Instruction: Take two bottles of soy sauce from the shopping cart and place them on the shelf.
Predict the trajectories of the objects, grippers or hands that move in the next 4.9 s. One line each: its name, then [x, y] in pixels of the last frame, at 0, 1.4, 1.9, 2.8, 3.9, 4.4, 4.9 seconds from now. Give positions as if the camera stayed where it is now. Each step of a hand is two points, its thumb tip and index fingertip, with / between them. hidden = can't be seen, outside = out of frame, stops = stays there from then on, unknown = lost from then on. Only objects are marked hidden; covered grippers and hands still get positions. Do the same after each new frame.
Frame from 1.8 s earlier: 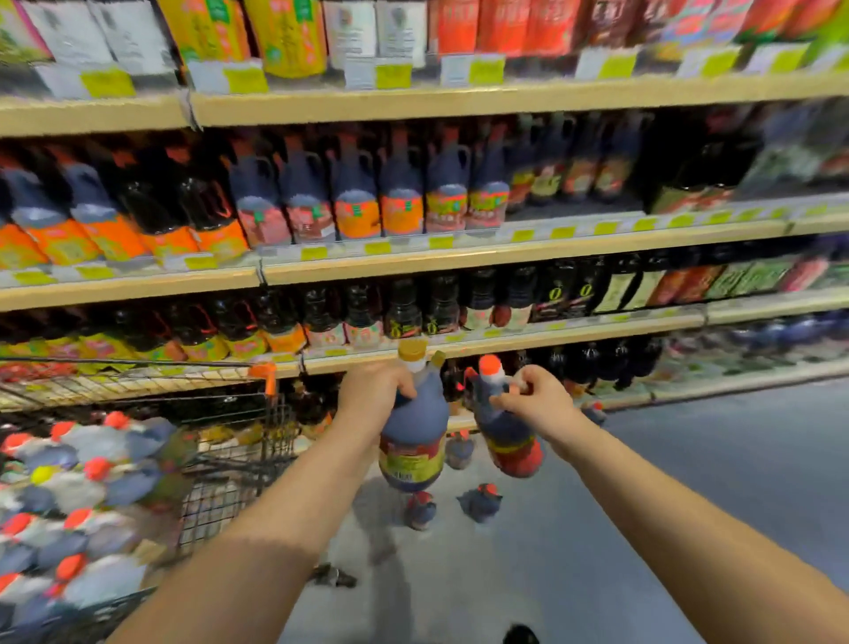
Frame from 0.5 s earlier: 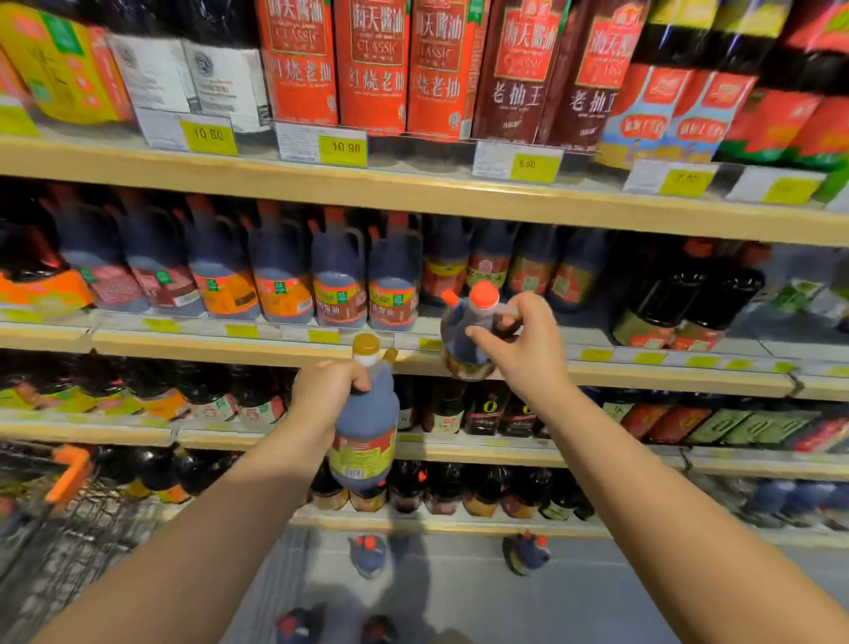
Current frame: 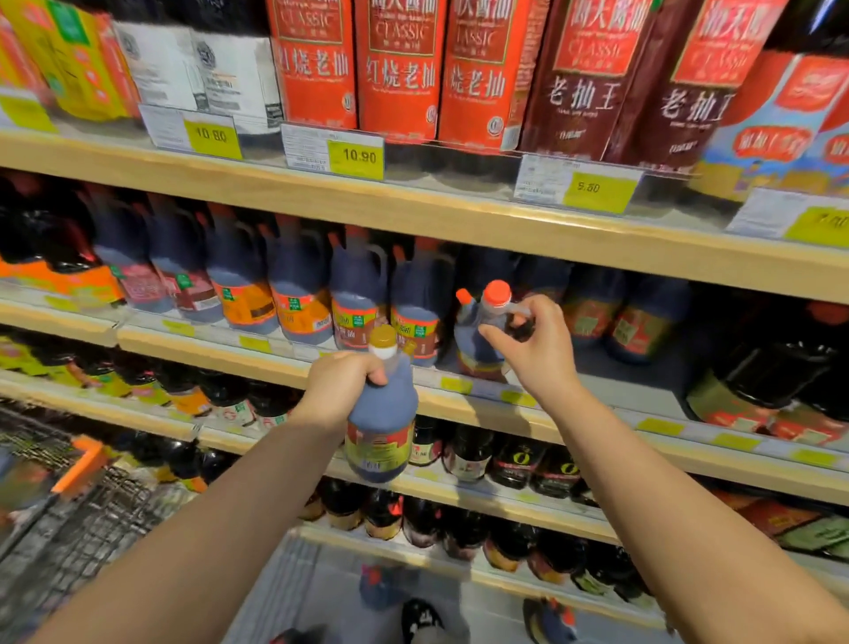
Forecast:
dark soy sauce jug with red cap and red-yellow label: [486, 335] [481, 318] stops
dark soy sauce jug with gold cap: [381, 412] [421, 395] [493, 392] [546, 326] [537, 327] stops
left hand: [384, 375]/[375, 376] [437, 343]/[457, 354] [530, 402]/[543, 424] [447, 391]/[449, 361] [477, 368]/[492, 312] [316, 603]/[315, 543] outside
right hand: [485, 328]/[516, 327] [450, 439]/[473, 410] [455, 461]/[523, 419] [522, 366]/[562, 347] [537, 367]/[560, 316] [392, 541]/[382, 477] outside

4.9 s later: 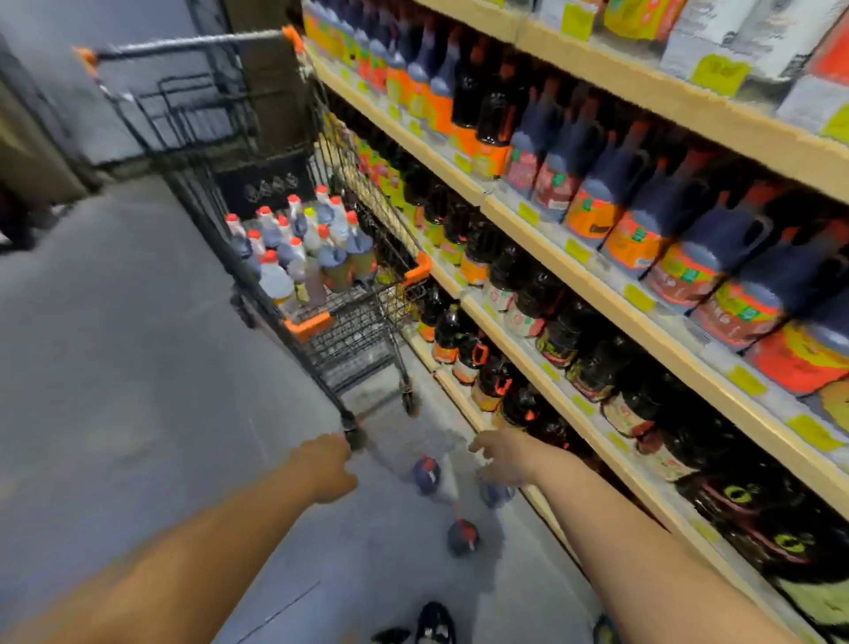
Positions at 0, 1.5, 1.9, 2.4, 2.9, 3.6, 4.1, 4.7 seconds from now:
dark soy sauce jug with red cap and olive-red label: [358, 246] [358, 246] [358, 246] [358, 246] [355, 245] [338, 228] [335, 231] [414, 489]
dark soy sauce jug with red cap and olive-red label: [333, 259] [333, 259] [333, 259] [333, 259] [323, 275] [297, 247] [310, 242] [410, 408]
left hand: [359, 477]/[349, 454] [321, 263]/[310, 255] [342, 245]/[331, 253] [344, 242]/[341, 232] [334, 251]/[328, 243] [298, 222]/[292, 217] [305, 191]/[289, 198] [441, 376]/[405, 374]
right hand: [474, 472]/[472, 445] [364, 250]/[364, 234] [368, 261]/[367, 251] [358, 252]/[365, 246] [345, 246]/[348, 244] [333, 220]/[342, 220] [351, 219]/[353, 224] [456, 467]/[462, 499]

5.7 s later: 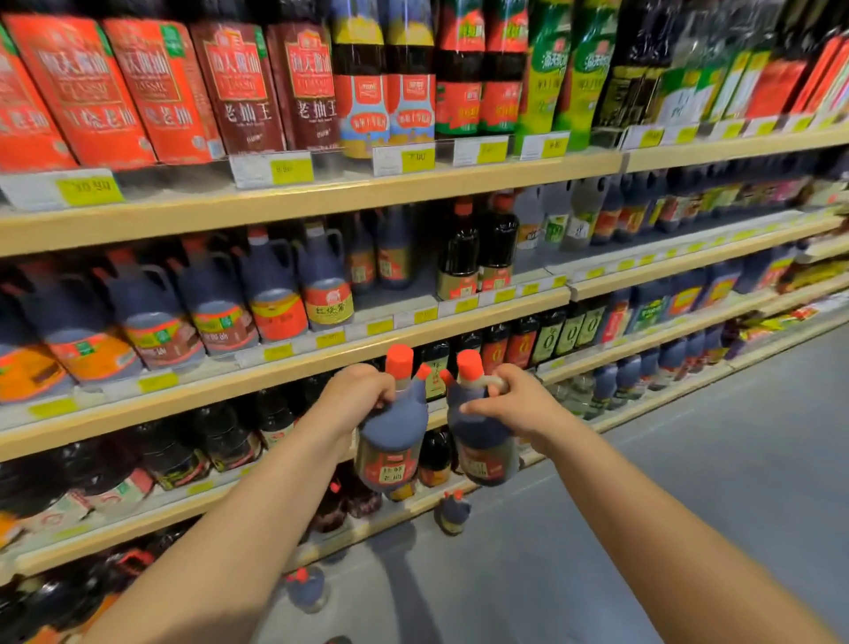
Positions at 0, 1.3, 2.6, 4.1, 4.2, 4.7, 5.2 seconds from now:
dark soy sauce jug with red cap and olive-red label: [480, 422] [376, 277] [369, 268] stops
dark soy sauce jug with red cap and olive-red label: [393, 428] [362, 356] [403, 315] [415, 268] [417, 264] stops
left hand: [388, 394]/[376, 390] [358, 325]/[352, 324] [409, 273]/[421, 280] [385, 281]/[374, 255] [387, 284]/[378, 256] [386, 289]/[374, 255] [385, 295]/[376, 257]
right hand: [460, 407]/[496, 390] [370, 267]/[387, 251] [413, 339]/[423, 319] [411, 291]/[432, 267] [413, 287]/[441, 251] [400, 287]/[427, 246] [408, 288]/[420, 249]

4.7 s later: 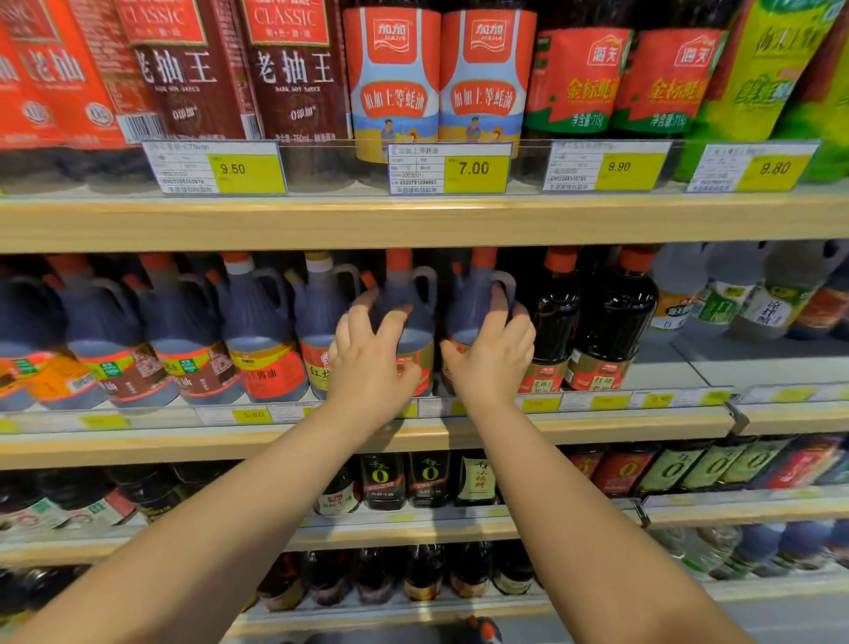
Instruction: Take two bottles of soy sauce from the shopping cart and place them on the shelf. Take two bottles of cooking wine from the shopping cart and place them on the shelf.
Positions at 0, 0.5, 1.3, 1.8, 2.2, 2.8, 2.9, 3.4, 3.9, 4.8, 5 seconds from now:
left hand: [406, 364]/[402, 309] [403, 373]/[404, 313] [391, 388]/[408, 321] [395, 388]/[411, 321] [402, 594]/[383, 521] outside unknown
right hand: [438, 357]/[492, 305] [448, 364]/[477, 310] [452, 353]/[467, 290] [455, 360]/[468, 300] [469, 543]/[472, 472] outside outside outside outside outside outside

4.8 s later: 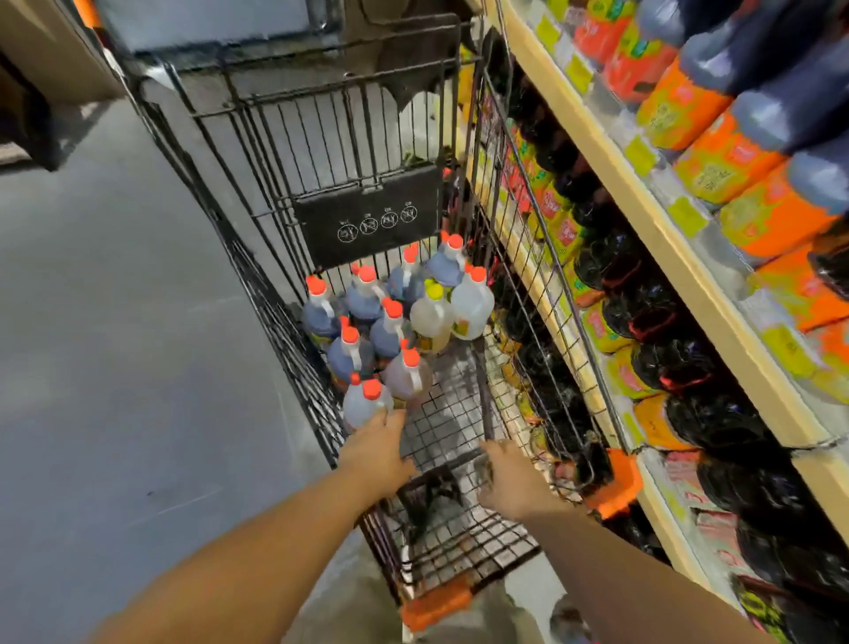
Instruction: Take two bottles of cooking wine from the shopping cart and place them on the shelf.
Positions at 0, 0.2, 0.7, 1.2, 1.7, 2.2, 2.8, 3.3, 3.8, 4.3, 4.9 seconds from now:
clear jug with red cap and orange label: [367, 405] [367, 405] [367, 405] [386, 407] [411, 397] outside hidden hidden hidden hidden hidden
pale amber jug with red cap and cream label: [407, 377] [407, 377] [407, 377] [410, 377] [485, 391] outside hidden hidden hidden hidden hidden
left hand: [416, 460]/[402, 403] [412, 436]/[383, 407] [389, 405]/[390, 408] [394, 426]/[387, 409] [417, 389]/[413, 382] outside unknown
right hand: [482, 492]/[478, 439] [483, 446]/[472, 398] [445, 406]/[443, 385] [414, 401]/[418, 388] [488, 393]/[504, 404] outside unknown

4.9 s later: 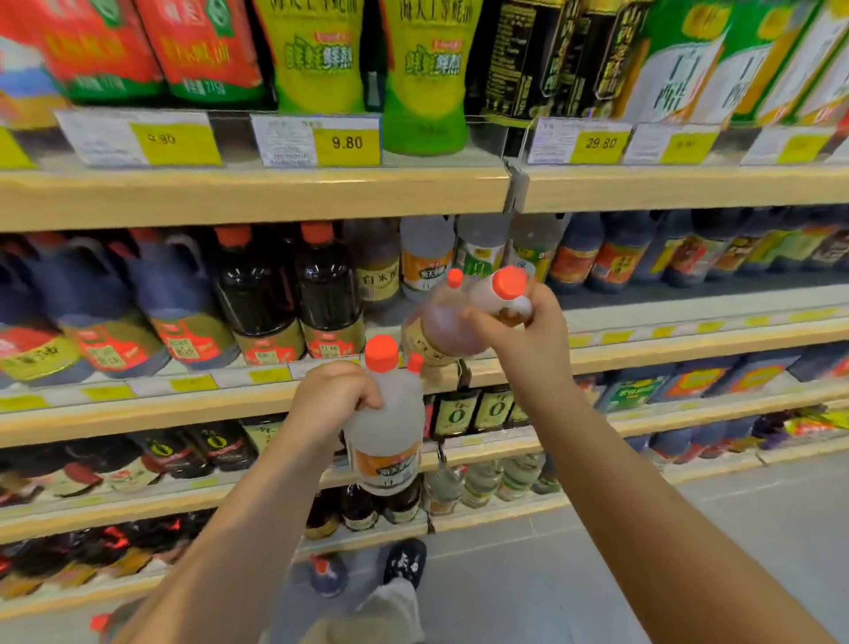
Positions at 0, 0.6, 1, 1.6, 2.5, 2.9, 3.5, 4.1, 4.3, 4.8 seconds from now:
clear jug with red cap and orange label: [386, 421] [373, 425] [374, 402] [388, 382] [507, 317] [461, 266] [454, 283] [453, 275] stops
pale amber jug with red cap and cream label: [458, 323] [397, 302] [392, 283] [393, 276] stops
left hand: [378, 399]/[361, 398] [369, 406]/[354, 407] [371, 387]/[354, 383] [401, 339]/[397, 350] [512, 362]/[538, 336] [395, 326]/[402, 304] [412, 315]/[408, 282] [413, 338]/[406, 274] [415, 339]/[406, 275] [397, 522]/[371, 474]
right hand: [469, 314]/[495, 310] [390, 295]/[422, 277] [383, 268]/[412, 257] [447, 346]/[445, 335] [488, 342]/[502, 331] [440, 309]/[474, 274] [439, 323]/[470, 292] [447, 316]/[458, 261] [446, 316]/[458, 260] [434, 483]/[427, 420]

